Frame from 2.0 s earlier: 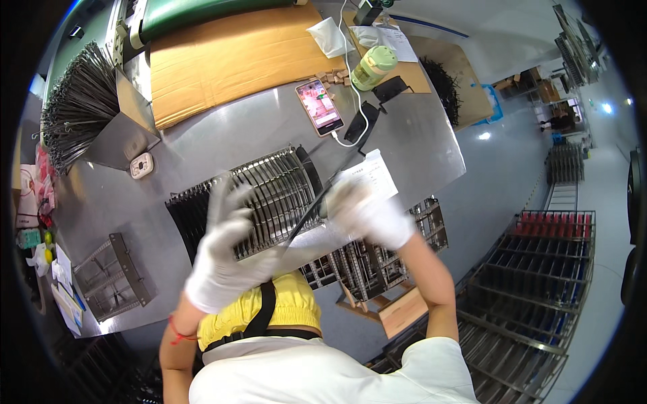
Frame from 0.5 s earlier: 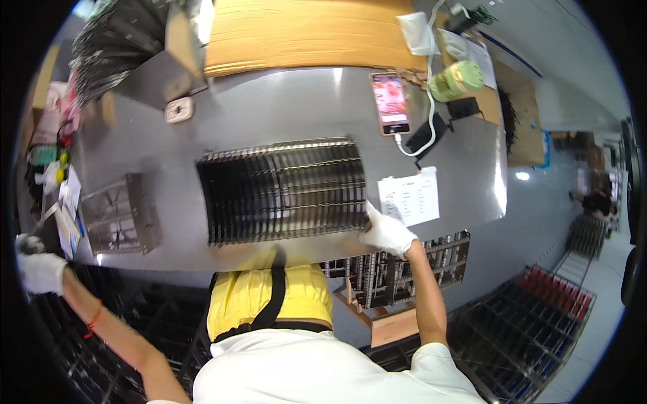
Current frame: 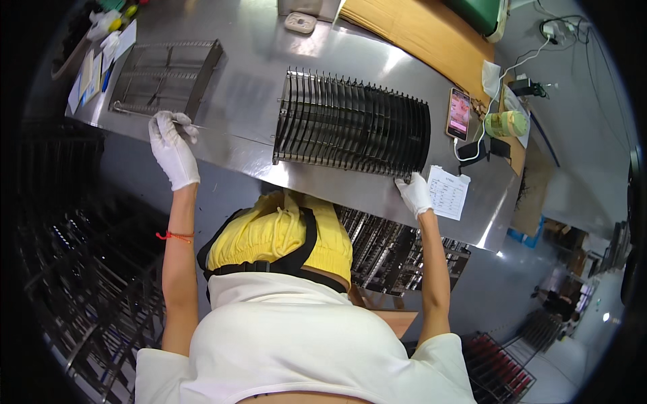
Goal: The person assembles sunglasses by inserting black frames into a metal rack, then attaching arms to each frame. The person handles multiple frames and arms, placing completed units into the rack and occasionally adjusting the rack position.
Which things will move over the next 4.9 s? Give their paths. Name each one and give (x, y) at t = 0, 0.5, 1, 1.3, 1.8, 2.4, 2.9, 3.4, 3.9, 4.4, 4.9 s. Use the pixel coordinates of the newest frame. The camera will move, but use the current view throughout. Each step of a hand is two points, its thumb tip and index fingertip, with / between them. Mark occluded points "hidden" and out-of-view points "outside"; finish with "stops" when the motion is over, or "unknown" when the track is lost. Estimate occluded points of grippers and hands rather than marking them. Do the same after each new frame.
metal rack filled with dark lenses: (352, 126) (346, 118) (345, 114) (341, 115) (338, 114) (335, 113) (338, 116) (337, 114) (358, 105) (357, 135) (359, 122)
thin metal rod with looped end: (192, 125) (174, 171) (214, 148) (205, 144) (201, 141) (250, 141) hidden hidden hidden hidden hidden
left hand: (162, 111)/(174, 115) (149, 168)/(160, 168) (194, 146)/(202, 146) (182, 140)/(190, 140) (189, 136)/(199, 137) (209, 132)/(218, 135) (270, 153)/(265, 133) (262, 146)/(255, 135) outside unknown
right hand: (397, 179)/(404, 178) (389, 201)/(386, 184) (285, 140)/(277, 101) (282, 145)/(268, 111) unknown

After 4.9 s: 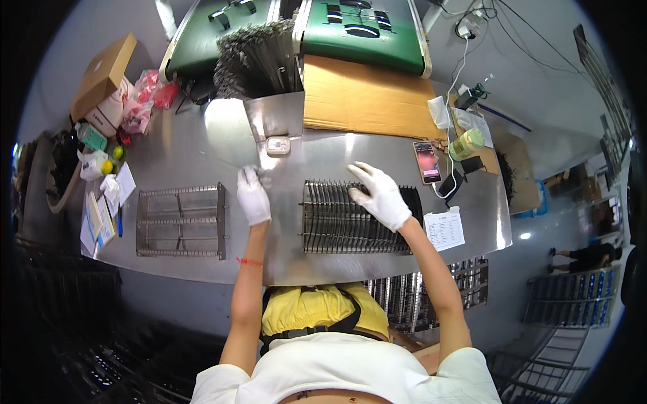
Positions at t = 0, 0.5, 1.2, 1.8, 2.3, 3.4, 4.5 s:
metal rack filled with dark lenses: (359, 217) (354, 218) (359, 223) (357, 220) (354, 223) (358, 220) (372, 192)
thin metal rod with looped end: (248, 170) (252, 158) (270, 184) (272, 187) hidden hidden hidden
left hand: (248, 167)/(257, 168) (246, 153)/(255, 156) (272, 177)/(278, 186) (264, 172)/(273, 180) (288, 173)/(292, 184) (271, 183)/(274, 183) (316, 218)/(320, 223)
right hand: (355, 190)/(355, 166) (326, 190)/(314, 175) (319, 191)/(308, 174) (334, 183)/(328, 171) (354, 182)/(351, 167) (411, 171)/(397, 179) (458, 113)/(455, 107)

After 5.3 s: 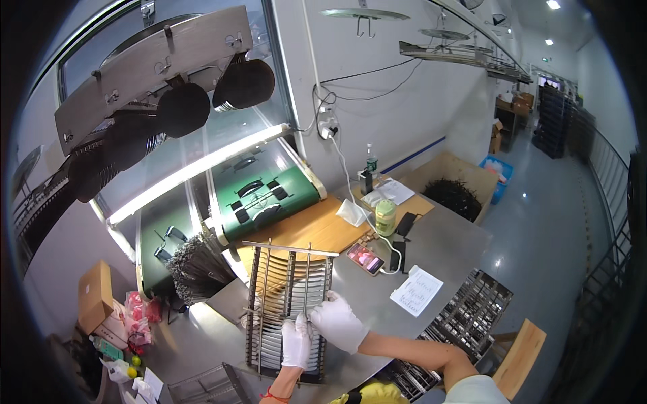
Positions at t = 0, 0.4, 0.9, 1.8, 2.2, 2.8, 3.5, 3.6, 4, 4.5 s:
metal rack filled with dark lenses: (289, 313) (338, 294) (380, 149) (357, 54) (360, 57) (404, 41) hidden hidden hidden hidden
left hand: (296, 314)/(304, 327) (310, 315)/(309, 320) (326, 240)/(333, 226) (261, 286)/(261, 277) (256, 288)/(256, 280) (330, 292)/(335, 276) outside/(163, 403) outside outside/(127, 394) (173, 364)/(167, 356)
right hand: (309, 324)/(310, 316) (369, 259)/(351, 249) (457, 129)/(449, 142) (411, 12)/(405, 27) (413, 19)/(407, 33) (433, 16)/(431, 14) (197, 352)/(179, 309) (160, 351)/(149, 328) (170, 302)/(169, 279) (162, 248)/(165, 251)

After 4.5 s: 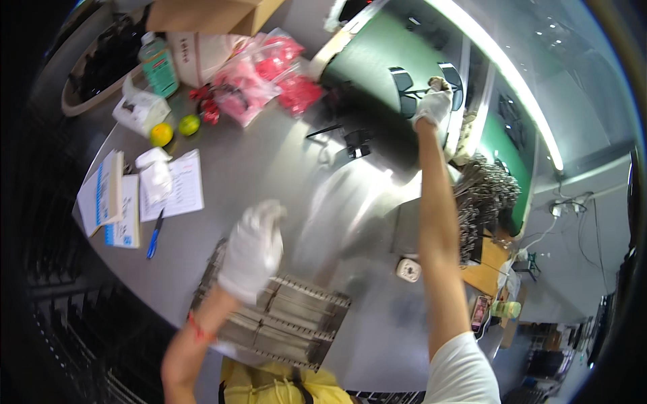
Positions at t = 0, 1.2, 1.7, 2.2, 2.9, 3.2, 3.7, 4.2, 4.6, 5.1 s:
slotted metal rack: hidden hidden hidden hidden (384, 399) (384, 399) (355, 369) (351, 381) outside (422, 368)

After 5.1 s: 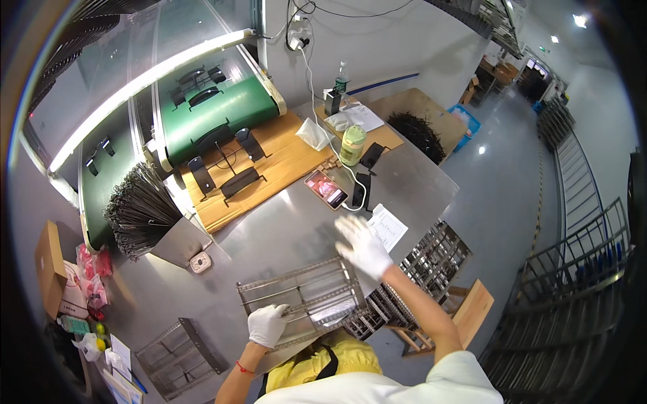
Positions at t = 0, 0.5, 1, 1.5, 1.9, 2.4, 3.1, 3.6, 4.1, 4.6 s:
slotted metal rack: (301, 301) (312, 286) (315, 275) stops
black cross-and-ring lens sprue: (226, 159) (226, 159) (235, 165) (249, 258) (188, 344) (202, 347) (228, 357) (250, 364) (194, 369) (164, 360)
dark curved sunglass lens: hidden hidden hidden hidden (281, 289) (269, 304) stops
dark curved sunglass lens: hidden hidden hidden hidden (172, 299) (195, 311) (280, 288) (278, 295) (276, 302) (276, 302)
dark curved sunglass lens: hidden hidden hidden hidden (137, 354) (152, 359) (190, 336) (221, 316) (277, 291) (277, 306)
dark curved sunglass lens: hidden hidden hidden hidden (209, 398) (213, 401) (193, 368) (179, 341) (169, 400) (237, 354)
left hand: (293, 315)/(288, 309) (307, 302)/(301, 298) (292, 286)/(287, 280) (263, 259)/(235, 235) (178, 356)/(163, 324) (187, 353)/(183, 324) (163, 371)/(170, 344) (221, 344)/(255, 337) (178, 363)/(200, 339) (170, 345)/(150, 335)
right hand: (338, 248)/(341, 225) (279, 171)/(284, 150) (261, 169)/(269, 148) (281, 269)/(271, 246) (286, 297)/(280, 280) (262, 304)/(261, 275) (287, 301)/(285, 283) (259, 321)/(232, 291) (282, 288)/(279, 273) (252, 302)/(248, 276)

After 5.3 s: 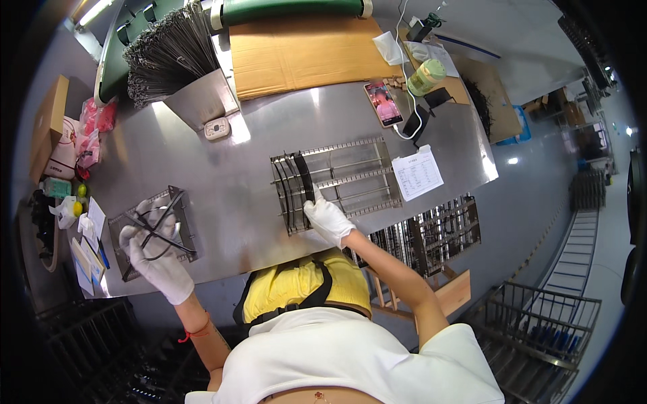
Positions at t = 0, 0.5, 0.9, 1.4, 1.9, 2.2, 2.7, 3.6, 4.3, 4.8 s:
black cross-and-ring lens sprue: outside outside outside outside outside outside outside (257, 148) (181, 187) (201, 208)
dark curved sunglass lens: hidden hidden hidden hidden hidden hidden hidden (325, 132) (308, 178) (309, 183)
dark curved sunglass lens: hidden hidden hidden hidden hidden hidden hidden (267, 74) (193, 122) (239, 154)
white cloth: (388, 47) (388, 47) (388, 47) (388, 47) (386, 46) (425, 20) (424, 52) stops
left hand: (133, 237)/(133, 224) (315, 109)/(259, 42) (337, 159)/(332, 125) (319, 196)/(315, 174) (312, 203)/(314, 187) (310, 209)/(313, 194) (314, 224)/(314, 203) (257, 132)/(245, 112) (156, 184)/(164, 147) (178, 210)/(204, 164)
right hand: (311, 210)/(312, 204) (293, 198)/(312, 182) (287, 212)/(300, 193) (349, 159)/(345, 156) (378, 51)/(386, 38) (410, 30)/(412, 18) outside (300, 202)/(301, 141) (311, 198)/(309, 185) (273, 191)/(286, 143)

